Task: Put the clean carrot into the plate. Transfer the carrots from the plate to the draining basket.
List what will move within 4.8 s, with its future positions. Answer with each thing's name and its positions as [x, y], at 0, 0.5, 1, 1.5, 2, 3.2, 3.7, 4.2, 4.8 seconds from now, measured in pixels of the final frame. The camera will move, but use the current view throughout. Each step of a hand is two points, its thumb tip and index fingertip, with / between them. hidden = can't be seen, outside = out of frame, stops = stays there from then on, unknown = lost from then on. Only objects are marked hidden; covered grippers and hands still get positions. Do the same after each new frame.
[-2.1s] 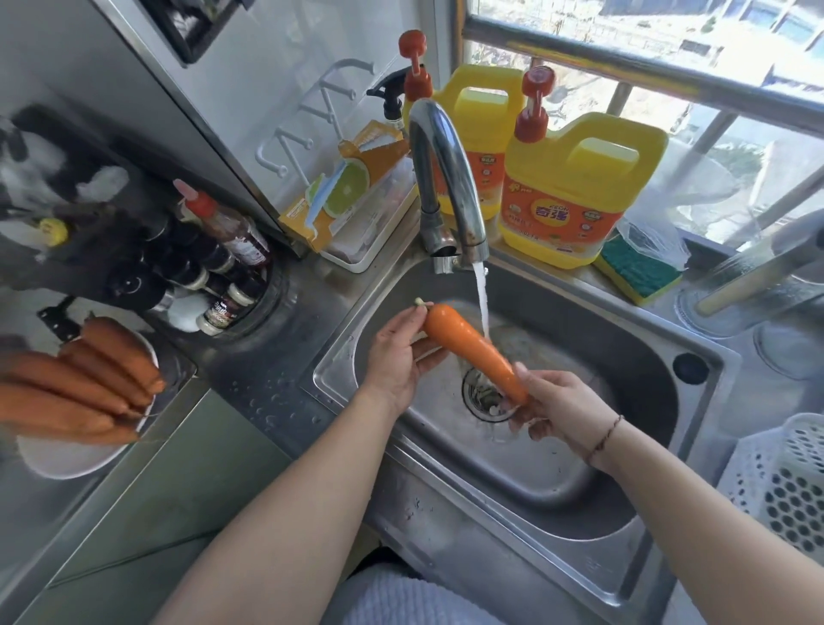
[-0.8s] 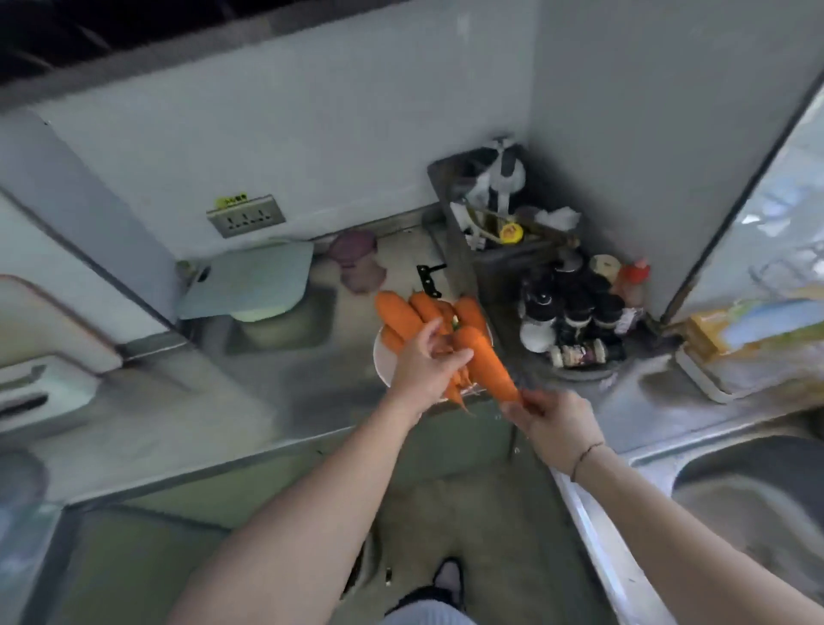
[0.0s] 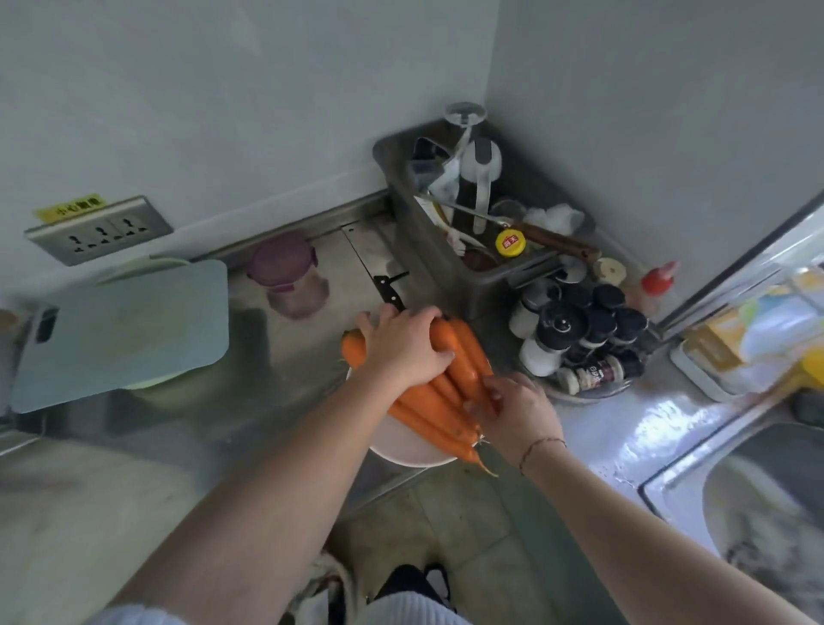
large thick carrot: [412, 390] [412, 390] [412, 390] [412, 390] [412, 390] [412, 390] [412, 390] [397, 375] [571, 416]
left hand: [456, 345]/[440, 311] [645, 380]/[646, 358] outside outside outside outside/[823, 535] [551, 375]/[555, 377] [381, 341]/[352, 320] [535, 328]/[533, 309]
right hand: [467, 402]/[475, 392] [671, 461]/[667, 445] outside outside outside outside [582, 436]/[565, 440] [433, 411]/[434, 381] [572, 494]/[574, 484]

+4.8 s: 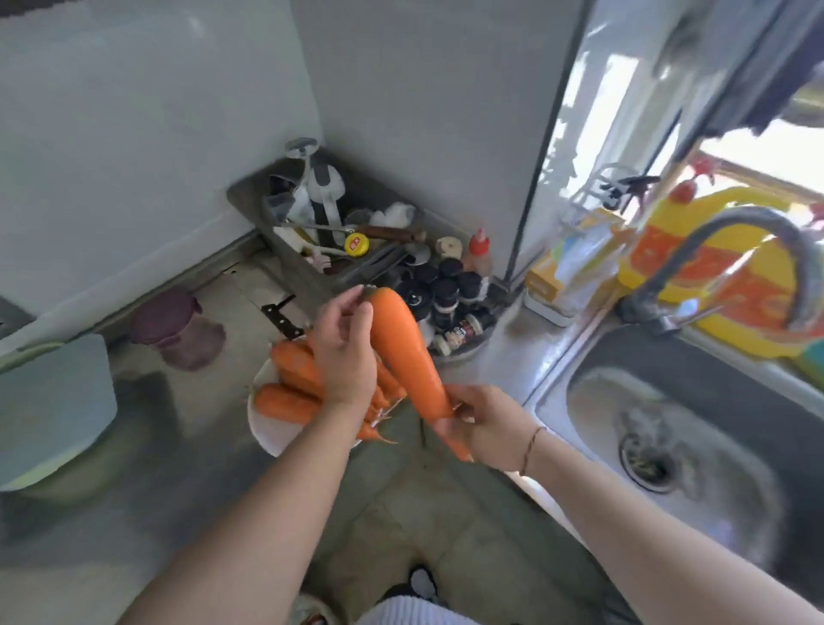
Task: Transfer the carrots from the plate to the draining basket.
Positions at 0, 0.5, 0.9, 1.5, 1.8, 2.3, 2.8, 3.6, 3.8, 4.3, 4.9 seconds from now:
large thick carrot: [412, 365] outside outside outside outside stops
long carrot with thin root: [299, 407] [299, 407] [299, 407] [299, 407] [299, 407] [299, 407] [321, 414] [363, 417] [491, 426] outside outside
left hand: [364, 304]/[364, 290] outside outside outside [792, 508]/[792, 497] [328, 419]/[327, 399] [277, 392]/[270, 378] [293, 381]/[301, 384] [422, 369]/[440, 375] outside outside
right hand: [434, 427]/[435, 419] outside outside outside outside [402, 442]/[392, 422] [360, 430]/[371, 426] [437, 455]/[439, 480] [566, 496]/[567, 514] outside outside

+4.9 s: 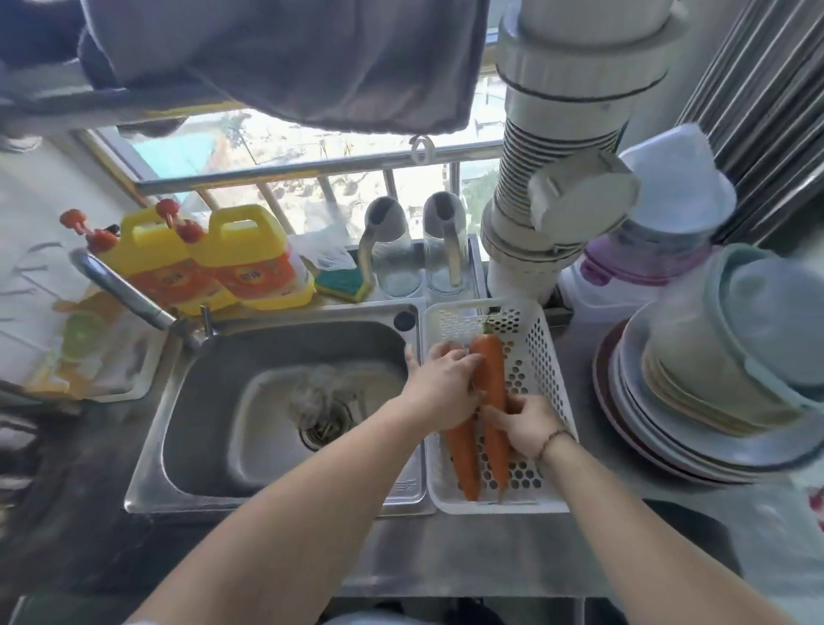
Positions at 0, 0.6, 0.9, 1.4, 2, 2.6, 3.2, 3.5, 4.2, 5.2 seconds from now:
long carrot with thin root: [493, 406] [510, 388] stops
slender pointed carrot: outside outside outside outside outside outside [34, 543] [349, 441] [496, 429] hidden
left hand: [482, 386]/[481, 351] [443, 396]/[450, 371] [212, 456]/[228, 432] outside outside outside outside [305, 393]/[299, 371] [498, 388]/[516, 362] outside
right hand: [478, 403]/[481, 407] [451, 387]/[465, 378] [212, 445]/[215, 432] outside outside outside outside/[19, 565] [337, 477]/[331, 475] [526, 400]/[524, 382] outside

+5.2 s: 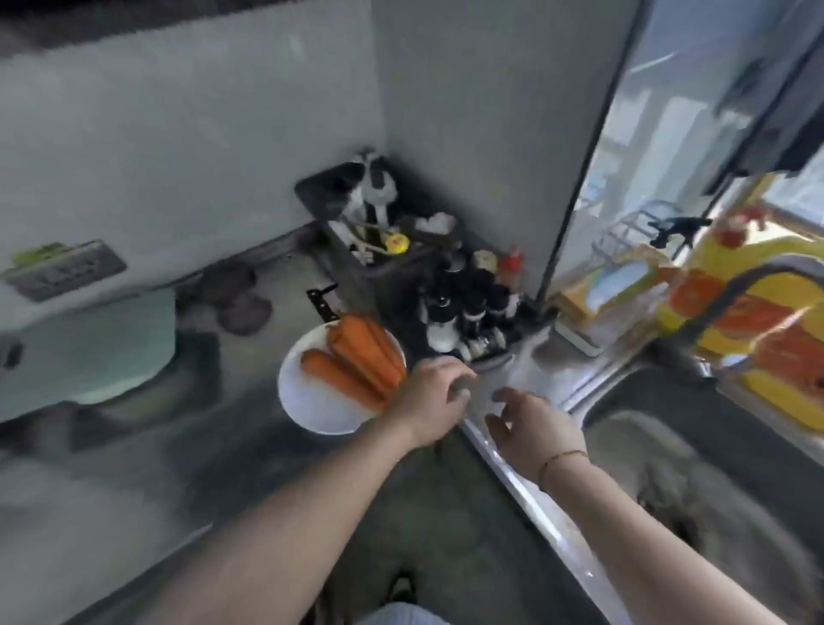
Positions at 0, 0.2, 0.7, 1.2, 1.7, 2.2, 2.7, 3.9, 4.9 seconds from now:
short smooth carrot: [368, 350] [368, 350] [366, 345] [544, 383] outside outside outside stops
medium blunt carrot: [388, 345] [388, 345] [388, 345] [388, 345] [388, 345] [388, 345] [388, 345] [378, 346] outside
left hand: [463, 391]/[471, 375] [373, 361]/[378, 341] [359, 335]/[347, 304] [536, 344]/[541, 322] outside outside outside [362, 337]/[352, 318] outside
right hand: [488, 408]/[485, 389] [394, 382]/[397, 368] [378, 370]/[381, 364] [551, 433]/[542, 420] outside outside outside [407, 378]/[398, 383] outside

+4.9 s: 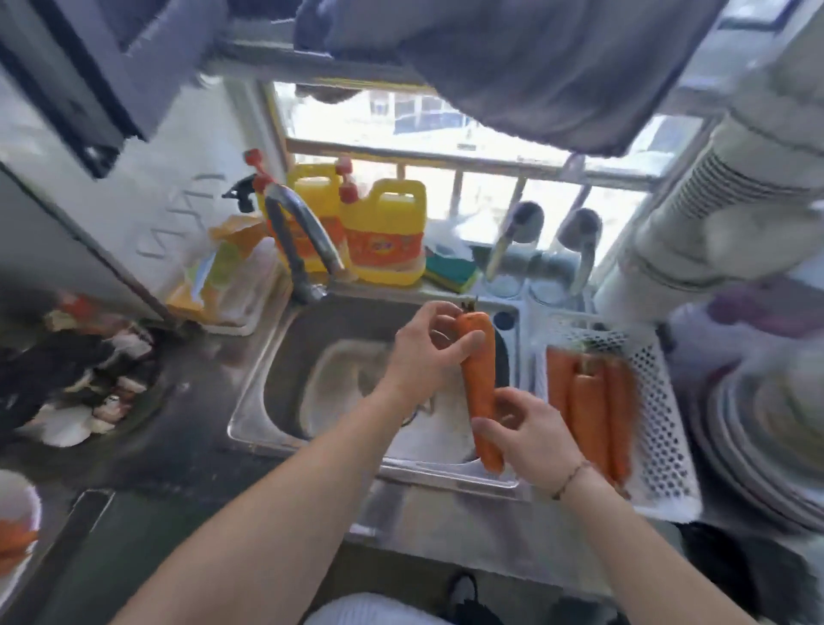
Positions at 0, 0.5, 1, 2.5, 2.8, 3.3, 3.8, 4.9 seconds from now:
medium blunt carrot: [482, 389] [619, 428] [625, 412] stops
small tapered carrot: hidden hidden hidden outside outside outside [375, 412] [618, 429]
left hand: [480, 334]/[461, 316] [627, 403]/[625, 364] [570, 385]/[569, 370] outside outside outside [371, 361]/[371, 341] [561, 388]/[554, 349]
right hand: [465, 419]/[476, 406] [620, 460]/[622, 433] [584, 406]/[593, 383] outside outside outside [381, 442]/[389, 431] [570, 412]/[564, 407]

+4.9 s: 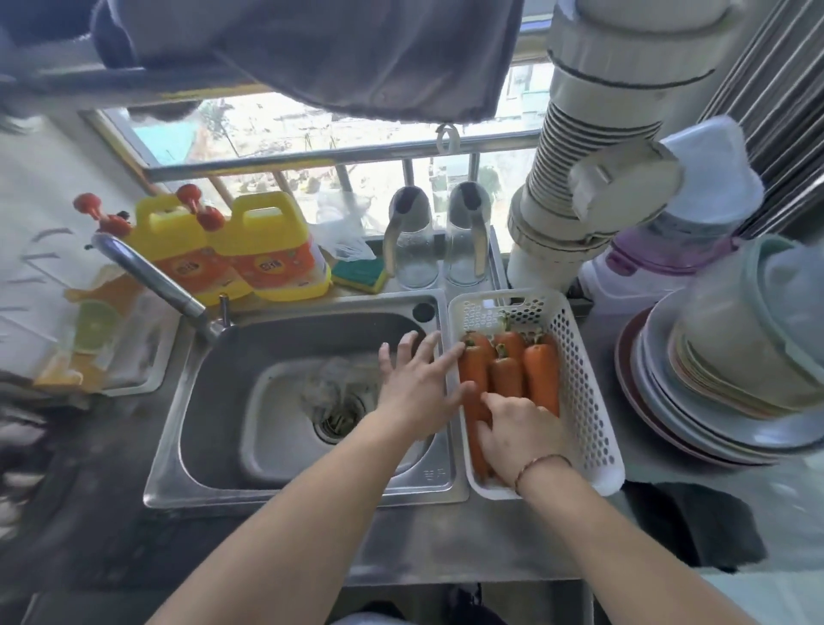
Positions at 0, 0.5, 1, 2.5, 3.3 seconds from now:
stout carrot with stem stub: outside outside outside [325, 430] [550, 398]
left hand: [471, 379]/[461, 337] [193, 466]/[187, 432] outside [234, 396]/[228, 362] [574, 375]/[565, 319]
right hand: [478, 405]/[476, 398] [195, 478]/[201, 455] outside [301, 485]/[288, 454] [567, 425]/[573, 396]

